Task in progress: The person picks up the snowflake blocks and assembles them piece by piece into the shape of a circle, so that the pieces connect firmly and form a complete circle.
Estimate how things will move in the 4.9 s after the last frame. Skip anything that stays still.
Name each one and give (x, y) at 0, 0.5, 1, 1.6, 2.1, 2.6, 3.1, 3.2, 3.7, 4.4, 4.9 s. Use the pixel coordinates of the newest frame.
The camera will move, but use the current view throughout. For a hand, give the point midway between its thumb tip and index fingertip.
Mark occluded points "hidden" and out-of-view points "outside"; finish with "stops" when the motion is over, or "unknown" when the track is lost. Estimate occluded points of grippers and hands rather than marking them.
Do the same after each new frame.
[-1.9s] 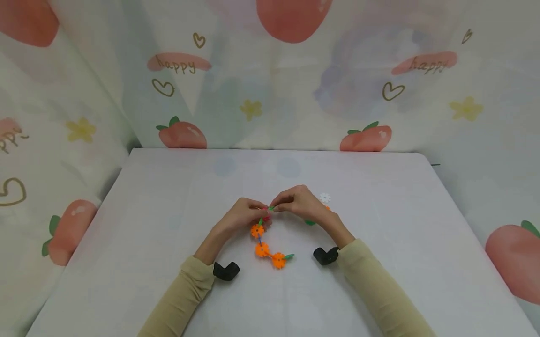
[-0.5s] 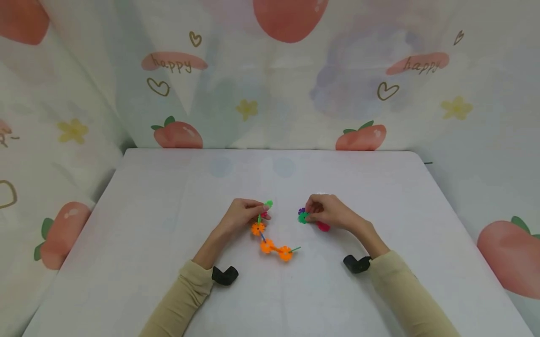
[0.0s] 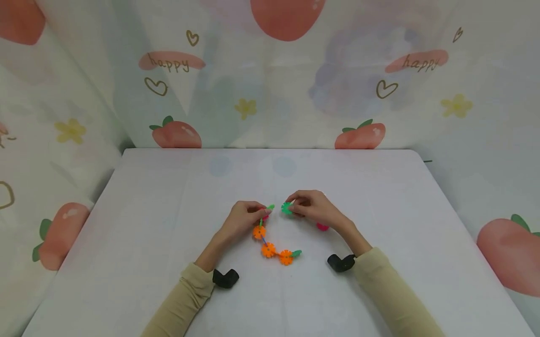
multicolored snowflake block chain: (260, 233) (258, 234) (265, 239) (267, 243) (264, 248) (263, 248) (261, 250) (261, 249) (262, 250) (263, 250) (268, 250)
green snowflake block: (286, 208) (275, 206) (276, 208) (276, 212) (270, 214) stops
purple snowflake block: hidden hidden hidden hidden hidden (301, 211) (293, 211) (289, 211) (277, 212) stops
right hand: (298, 206) (288, 204) (286, 203) (285, 205) (292, 207) (311, 210) (303, 212) (300, 212) (290, 212) stops

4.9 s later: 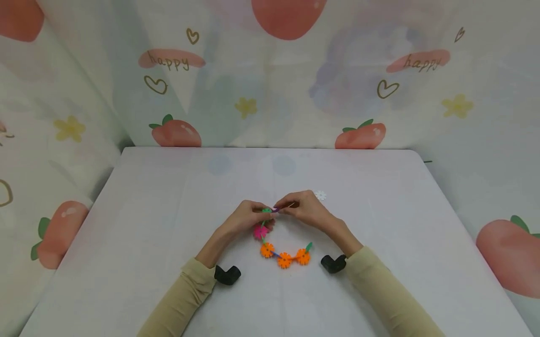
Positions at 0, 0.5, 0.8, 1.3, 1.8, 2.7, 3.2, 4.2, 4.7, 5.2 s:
multicolored snowflake block chain: (267, 250) (267, 251) (267, 251) (267, 251) (267, 251) (267, 251) (267, 250) (274, 262) stops
green snowflake block: (267, 213) (264, 215) (264, 215) (263, 215) (263, 215) (263, 215) (263, 216) (259, 227) stops
purple snowflake block: (274, 211) (273, 210) (273, 210) (273, 211) (273, 210) (272, 209) (272, 210) (265, 219) stops
orange snowflake block: hidden (314, 215) (313, 214) (312, 213) (309, 213) (291, 207) (281, 207) (272, 214) stops
right hand: (288, 209) (313, 209) (324, 211) (324, 214) (321, 213) (302, 205) (291, 205) (291, 206) (319, 215) (332, 224)

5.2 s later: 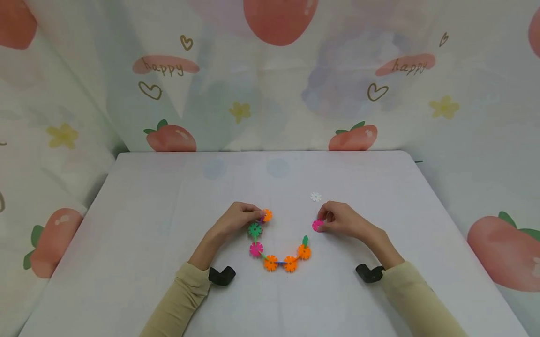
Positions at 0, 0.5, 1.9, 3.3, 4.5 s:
pink snowflake block: (318, 226) (301, 219) (271, 213) (266, 213) (267, 212)
white snowflake block: (316, 197) (316, 197) (316, 197) (316, 196) (291, 208)
right hand: (327, 224) (312, 216) (281, 212) (323, 195) (301, 208)

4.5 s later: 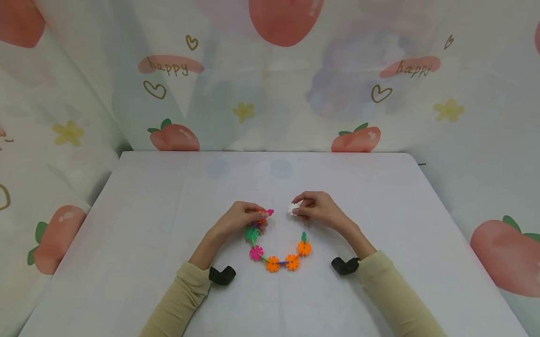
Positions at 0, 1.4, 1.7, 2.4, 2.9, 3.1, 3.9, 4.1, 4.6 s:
multicolored snowflake block chain: (273, 264) (275, 265) (275, 265) (282, 261) (289, 254) (289, 255) (284, 245) (285, 229) (280, 212)
green snowflake block: (251, 234) (252, 237) (252, 237) (253, 241) (255, 241) (256, 242) (253, 231) (256, 218) (253, 202)
orange snowflake block: (262, 217) (262, 222) (260, 222) (259, 223) (261, 224) (261, 224) (259, 215) (260, 203) (258, 190)
pink snowflake block: (269, 213) (269, 214) (267, 213) (266, 214) (266, 215) (267, 215) (265, 208) (266, 195) (264, 183)
white snowflake block: (294, 209) (276, 213) (274, 212) (271, 212) (273, 213) (274, 214) (271, 207) (271, 194) (269, 183)
left hand: (277, 215) (278, 218) (277, 218) (275, 218) (277, 218) (277, 218) (275, 210) (275, 197) (272, 183)
right hand: (303, 209) (287, 210) (308, 220) (305, 227) (297, 218) (296, 217) (292, 209) (291, 197) (288, 183)

